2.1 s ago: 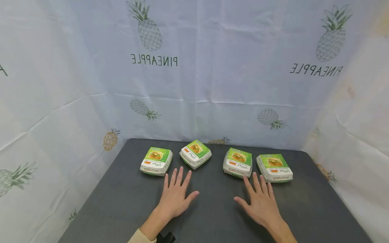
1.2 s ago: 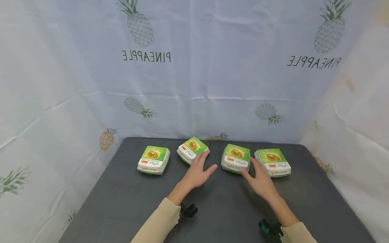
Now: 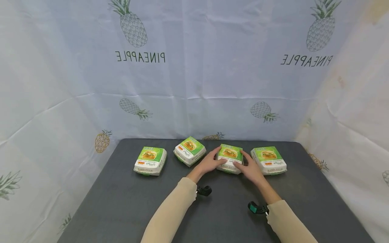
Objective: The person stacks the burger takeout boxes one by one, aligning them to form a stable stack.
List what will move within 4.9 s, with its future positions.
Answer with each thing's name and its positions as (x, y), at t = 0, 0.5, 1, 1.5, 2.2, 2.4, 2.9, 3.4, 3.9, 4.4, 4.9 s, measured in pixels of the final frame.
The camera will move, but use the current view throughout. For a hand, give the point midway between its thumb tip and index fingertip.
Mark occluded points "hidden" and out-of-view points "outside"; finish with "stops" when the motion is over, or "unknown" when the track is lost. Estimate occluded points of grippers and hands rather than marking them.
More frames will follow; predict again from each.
green and white burger box: (230, 159) (225, 163) (221, 168) (217, 174) (213, 184) stops
left hand: (225, 153) (219, 158) (214, 165) (209, 171) (204, 183) stops
right hand: (239, 157) (234, 161) (230, 167) (226, 173) (223, 183) (223, 185) (223, 186) (223, 186) (230, 183) (252, 170) (271, 157)

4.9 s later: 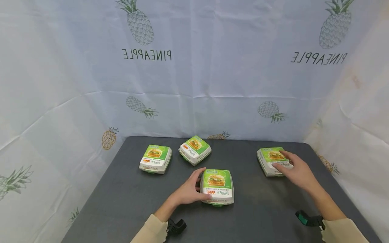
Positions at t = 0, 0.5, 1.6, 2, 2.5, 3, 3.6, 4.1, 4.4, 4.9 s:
green and white burger box: (275, 161) (275, 161) (271, 163) (267, 163) (262, 163) (254, 165) (243, 171) (237, 175) (234, 176) (226, 178)
right hand: (279, 158) (287, 158) (282, 163) (277, 163) (273, 162) (266, 165) (255, 171) (247, 176) (243, 177) (239, 179)

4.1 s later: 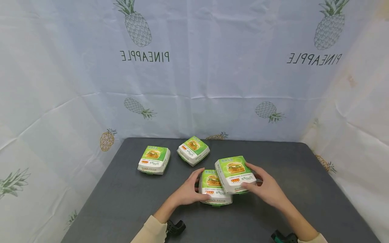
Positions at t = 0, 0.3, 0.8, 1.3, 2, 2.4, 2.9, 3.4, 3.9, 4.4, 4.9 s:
green and white burger box: (235, 175) (232, 176) (225, 178) (221, 177) stops
left hand: (207, 184) (207, 183) (208, 182) (205, 178) (206, 175) unknown
right hand: (245, 176) (241, 177) (237, 179) (234, 180) stops

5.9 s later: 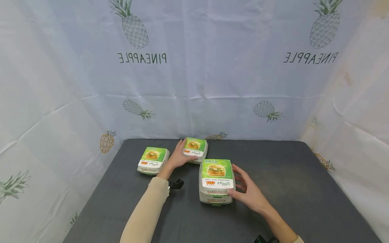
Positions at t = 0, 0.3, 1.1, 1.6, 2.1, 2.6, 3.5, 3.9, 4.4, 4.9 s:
green and white burger box: (195, 151) (195, 150) (194, 149) (194, 141) (194, 134) (200, 138) (212, 158) (214, 161) stops
left hand: (191, 148) (191, 148) (191, 147) (191, 139) (190, 131) (196, 135) (208, 157) (210, 161) (210, 163) (207, 164)

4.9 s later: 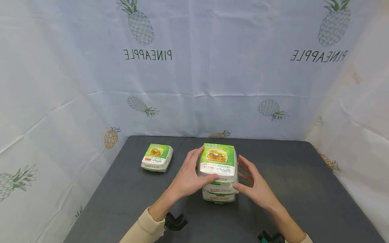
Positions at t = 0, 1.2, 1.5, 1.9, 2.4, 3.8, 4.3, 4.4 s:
green and white burger box: (157, 158) (157, 158) (157, 158) (157, 158) (157, 158) (159, 155) (162, 149) (163, 147)
left hand: (211, 162) (213, 163) (210, 162) (190, 153) (163, 147) (154, 154) (157, 148) (158, 146)

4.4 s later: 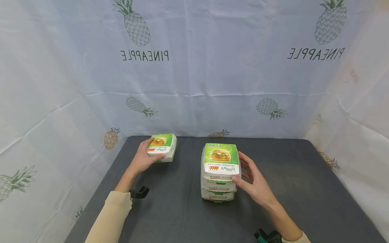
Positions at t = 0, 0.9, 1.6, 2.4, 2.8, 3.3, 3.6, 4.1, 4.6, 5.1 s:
green and white burger box: (162, 147) (177, 136) (197, 135) (212, 143) (213, 143) (216, 145) (218, 145) stops
left hand: (157, 146) (173, 136) (193, 135) (210, 145) (212, 145) (215, 145) (211, 145) (208, 145) stops
right hand: (238, 166) (238, 166) (238, 166) (238, 166) (242, 160) (238, 152) (239, 151) (243, 148) stops

